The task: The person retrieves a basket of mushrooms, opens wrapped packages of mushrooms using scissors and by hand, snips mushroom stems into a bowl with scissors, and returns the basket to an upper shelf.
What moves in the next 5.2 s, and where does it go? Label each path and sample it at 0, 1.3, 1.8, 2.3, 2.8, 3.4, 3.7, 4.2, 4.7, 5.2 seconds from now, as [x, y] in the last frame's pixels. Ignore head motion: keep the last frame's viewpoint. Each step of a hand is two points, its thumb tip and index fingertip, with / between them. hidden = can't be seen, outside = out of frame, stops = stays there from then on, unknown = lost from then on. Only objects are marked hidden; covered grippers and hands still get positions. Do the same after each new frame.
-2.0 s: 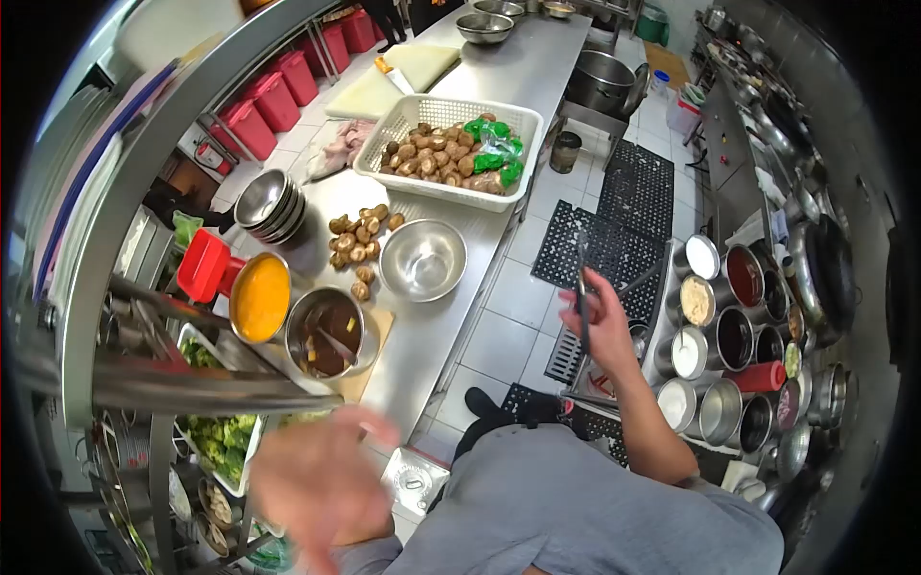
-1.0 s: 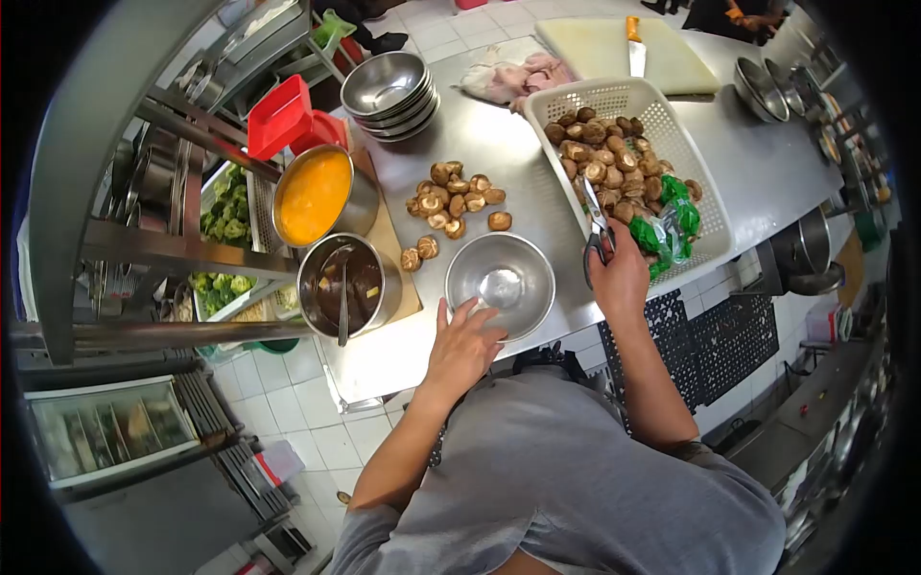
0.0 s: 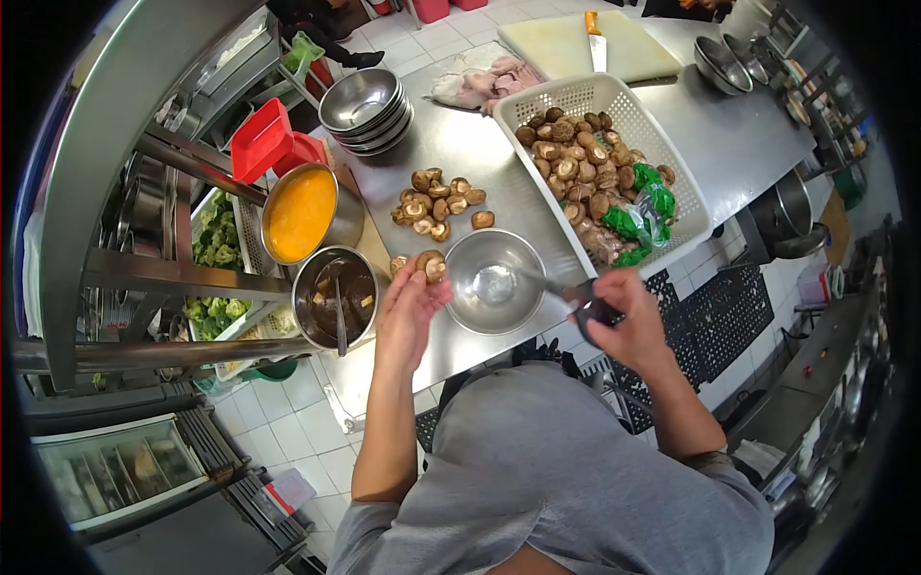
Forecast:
black-handled kitchen scissors: [571, 296] [520, 330] [551, 327] [550, 323] [546, 297] [539, 308] [533, 309] [524, 305] stops
brown shiitake mushroom: [430, 266] [478, 301] [550, 167] hidden hidden hidden hidden hidden hidden hidden
brown shiitake mushroom: [400, 266] [400, 266] [400, 266] [430, 264] [472, 261] [485, 283] [487, 290] stops
left hand: [415, 273]/[426, 257] [465, 300]/[479, 302] [526, 177]/[524, 169] [406, 257]/[402, 263] [458, 270]/[466, 250] [482, 297]/[476, 272] [484, 303]/[483, 283] [472, 296]/[472, 281] [475, 295]/[475, 280] [483, 303]/[476, 285]
right hand: [583, 315]/[600, 284] [518, 353]/[538, 345] [548, 352]/[561, 348] [554, 354]/[572, 342] [544, 335]/[571, 313] [544, 341]/[565, 316] [533, 336]/[561, 312] [525, 335]/[552, 311] [520, 330]/[553, 317] [525, 336]/[552, 312]

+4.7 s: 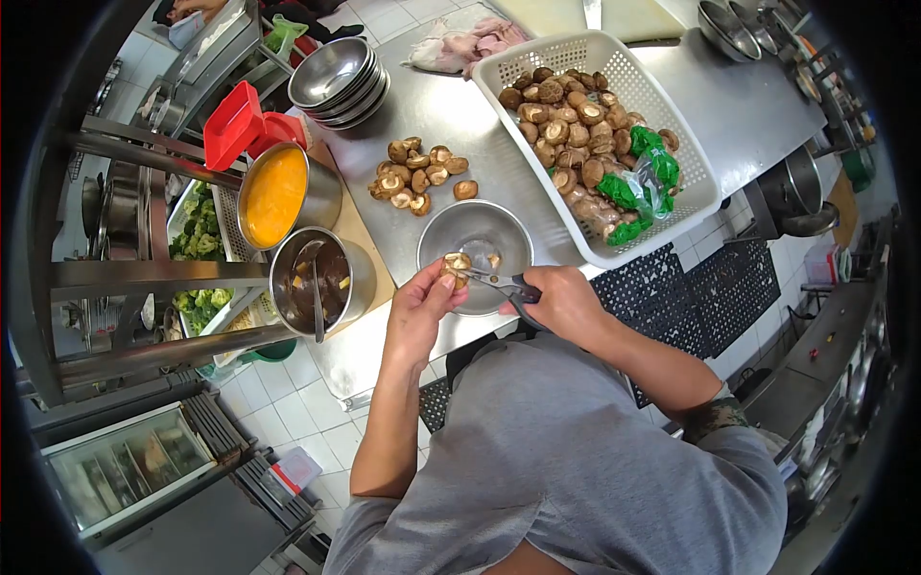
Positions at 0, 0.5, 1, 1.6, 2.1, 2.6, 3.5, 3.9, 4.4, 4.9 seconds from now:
black-handled kitchen scissors: [507, 285] [507, 284] [523, 287] [469, 225] [476, 237] [568, 269] [588, 268] [565, 276] [528, 276] [523, 295]
brown shiitake mushroom: [456, 266] [459, 271] [435, 271] [455, 264] [430, 267] [476, 179] hidden hidden hidden hidden
brown shiitake mushroom: [465, 190] [465, 190] [465, 190] [465, 190] [465, 190] [465, 190] [465, 190] [464, 209] [463, 241] [473, 280]
left hand: [451, 275]/[454, 258] [460, 284]/[455, 263] [438, 284]/[428, 259] [465, 280]/[441, 249] [428, 280]/[420, 256] [455, 189]/[459, 171] [449, 239]/[453, 235] [470, 186]/[458, 182] [448, 243]/[458, 241] [464, 284]/[472, 282]
right hand: [503, 312]/[540, 298] [508, 320]/[539, 292] [523, 323]/[545, 308] [469, 264]/[483, 257] [480, 261]/[496, 254] [548, 301]/[563, 290] [570, 299]/[590, 289] [555, 317]/[576, 294] [528, 312]/[553, 290] [522, 333]/[550, 299]

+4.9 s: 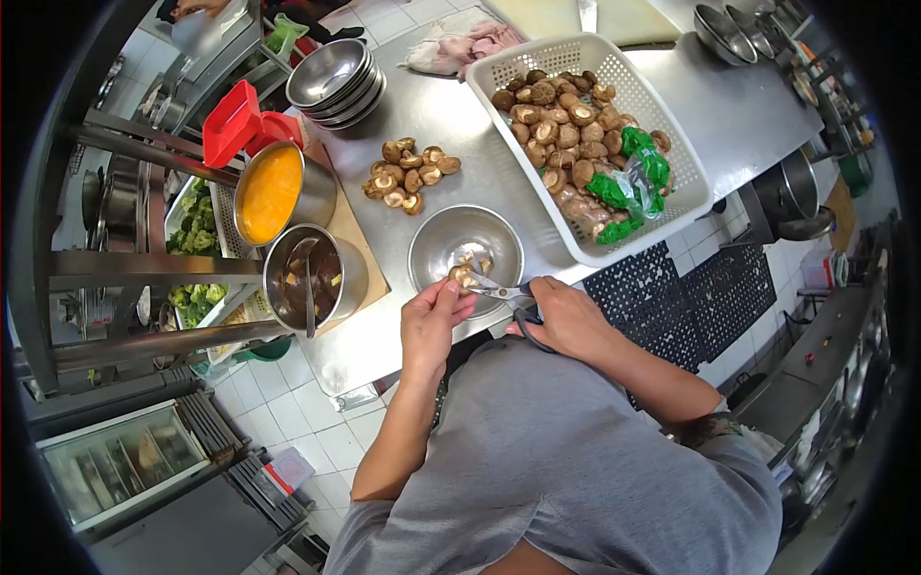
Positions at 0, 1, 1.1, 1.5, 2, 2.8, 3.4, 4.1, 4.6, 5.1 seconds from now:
black-handled kitchen scissors: [512, 293] [528, 300] [529, 305] [524, 297] [505, 271] [513, 295] [530, 303] [488, 251] [449, 211] [501, 265]
brown shiitake mushroom: [462, 277] [539, 105] hidden hidden hidden hidden hidden hidden hidden hidden
brown shiitake mushroom: [413, 204] [413, 204] [413, 204] [409, 208] [450, 252] [436, 264] hidden hidden hidden hidden
brown shiitake mushroom: hidden hidden hidden hidden hidden hidden hidden [397, 203] [379, 208] [449, 250]
left hand: [453, 281]/[462, 279] [458, 150]/[456, 142] [421, 185]/[410, 173] [407, 217]/[410, 203] [447, 272]/[434, 243] [424, 269]/[420, 257] [453, 165]/[455, 154] [416, 203]/[407, 195] [386, 220]/[362, 198] [458, 266]/[438, 237]
right hand: [511, 330]/[539, 297] [528, 334]/[555, 318] [532, 336]/[557, 321] [524, 330]/[550, 315] [514, 310]/[539, 279] [510, 324]/[535, 322] [530, 341]/[557, 329] [482, 288]/[520, 273] [456, 253]/[491, 227] [509, 299]/[533, 271]

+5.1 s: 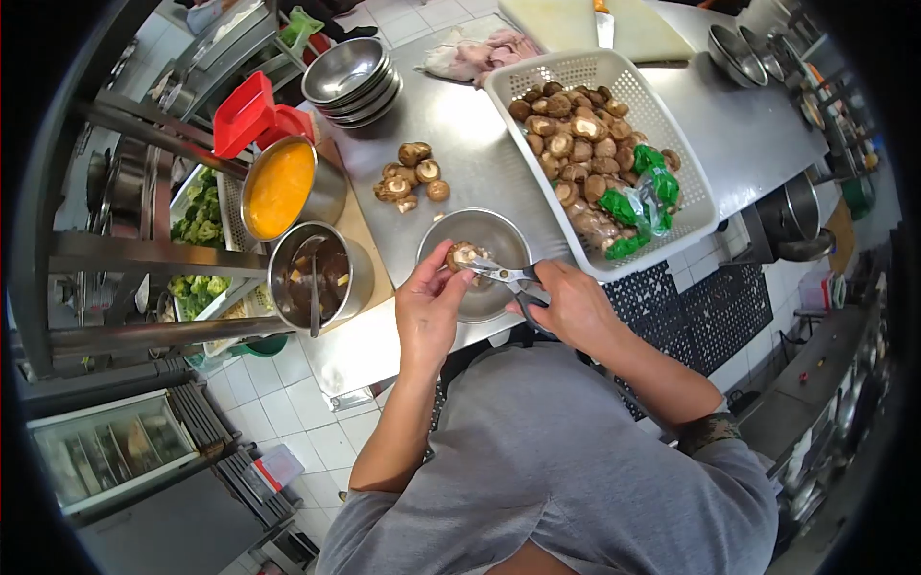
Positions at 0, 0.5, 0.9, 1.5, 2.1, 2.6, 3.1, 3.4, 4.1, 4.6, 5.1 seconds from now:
black-handled kitchen scissors: [512, 275] [533, 310] [535, 315] [518, 268] [520, 284] [514, 289] [519, 312] [527, 309] [560, 307] [523, 295] [516, 279]
brown shiitake mushroom: [437, 190] [437, 190] [444, 191] [454, 236] [466, 270] [466, 274] [447, 280] [537, 154] hidden hidden hidden
brown shiitake mushroom: hidden hidden hidden hidden hidden hidden hidden hidden [443, 228] [385, 233] [456, 256]
left hand: [470, 273]/[451, 243] [448, 263]/[430, 240] [436, 192]/[449, 174] [442, 246]/[449, 223] [452, 268]/[464, 257] [456, 269]/[463, 260] [433, 275]/[442, 268] [477, 160]/[488, 151] [444, 234]/[440, 209] [406, 228]/[391, 216] [460, 267]/[451, 241]
right hand: [518, 308]/[543, 282] [533, 344]/[557, 333] [535, 351]/[563, 339] [515, 308]/[548, 287] [529, 320]/[553, 288] [514, 318]/[543, 292] [512, 343]/[540, 333] [527, 346]/[555, 328] [552, 339]/[556, 325] [525, 336]/[544, 315] [519, 315]/[549, 291]

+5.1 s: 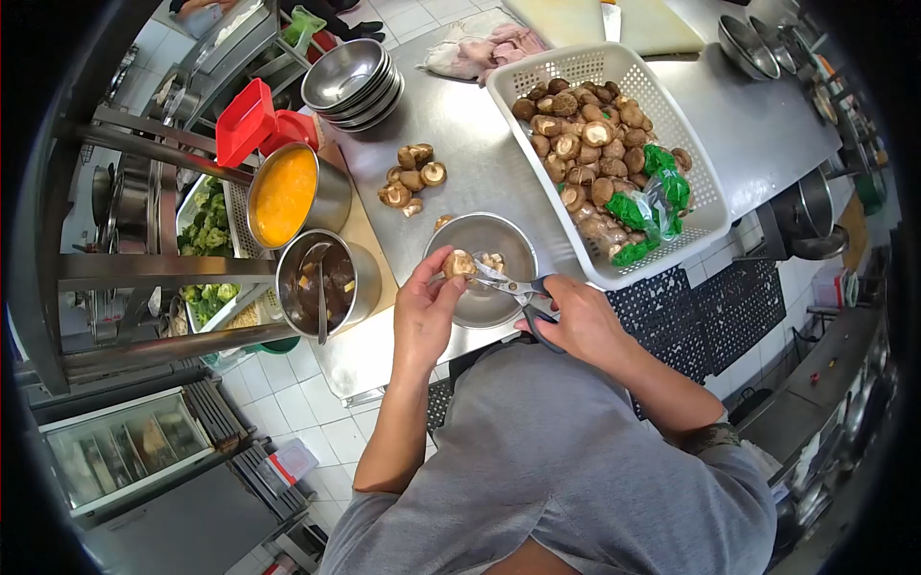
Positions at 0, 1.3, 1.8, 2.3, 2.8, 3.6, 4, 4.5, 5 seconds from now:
black-handled kitchen scissors: [520, 289] [533, 315] [556, 308] [516, 283] [519, 280] [508, 294] [512, 306] [510, 294] [509, 304]
brown shiitake mushroom: [443, 221] hidden [448, 225] [441, 236] [465, 263] [456, 279] stops
left hand: [462, 277]/[454, 250] [442, 206]/[432, 200] [453, 231]/[439, 212] [439, 244]/[430, 219] [462, 270]/[455, 245] [453, 285]/[446, 264] stops
right hand: [522, 325]/[553, 301] [530, 353]/[556, 339] [550, 342]/[557, 326] [516, 322]/[550, 299] [523, 319]/[555, 291] [502, 329]/[542, 311] [502, 332]/[529, 325] [510, 333]/[548, 315] [501, 334]/[537, 324]

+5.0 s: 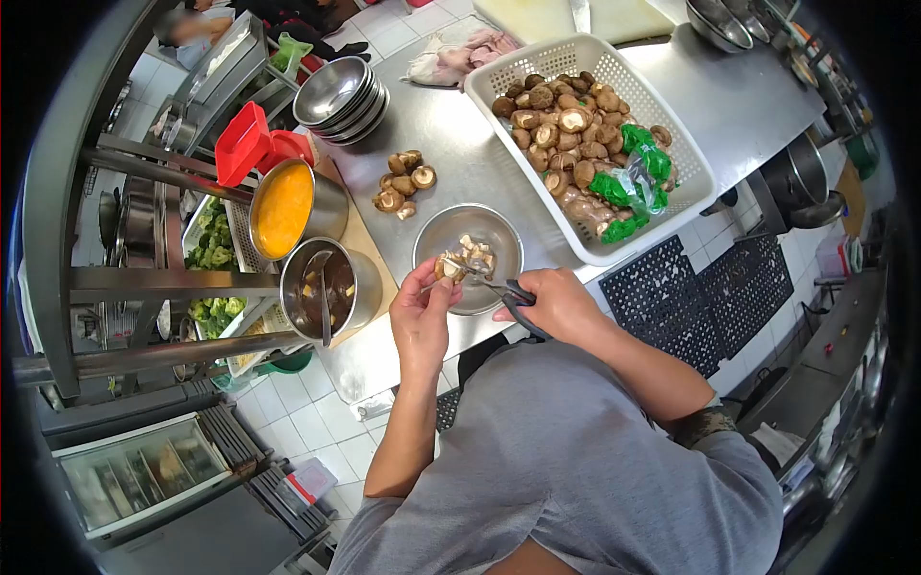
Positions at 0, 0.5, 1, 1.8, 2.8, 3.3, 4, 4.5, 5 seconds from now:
black-handled kitchen scissors: [502, 289] [469, 244] [505, 226] [550, 267] [520, 263] [521, 279] [528, 293] [525, 292] [500, 265]
brown shiitake mushroom: [449, 267] [463, 281] [436, 261] hidden hidden hidden hidden hidden hidden
brown shiitake mushroom: hidden hidden hidden [403, 208] [465, 245] [470, 259] hidden hidden hidden
brown shiitake mushroom: [406, 210] [406, 210] [406, 210] [406, 210] [406, 210] [406, 210] [398, 217] [393, 223] [443, 255]
left hand: [445, 276]/[439, 258] [456, 287]/[454, 268] [430, 267]/[424, 254] [412, 209]/[391, 189] [476, 263]/[457, 229] [476, 272]/[465, 245] [429, 157]/[414, 145] [414, 213]/[402, 212] [430, 242]/[446, 244]
right hand: [497, 318]/[533, 307] [471, 272]/[487, 258] [506, 255]/[521, 249] [535, 296]/[551, 290] [523, 297]/[552, 280] [523, 301]/[547, 289] [528, 328]/[555, 317] [527, 326]/[552, 306] [512, 299]/[538, 269]

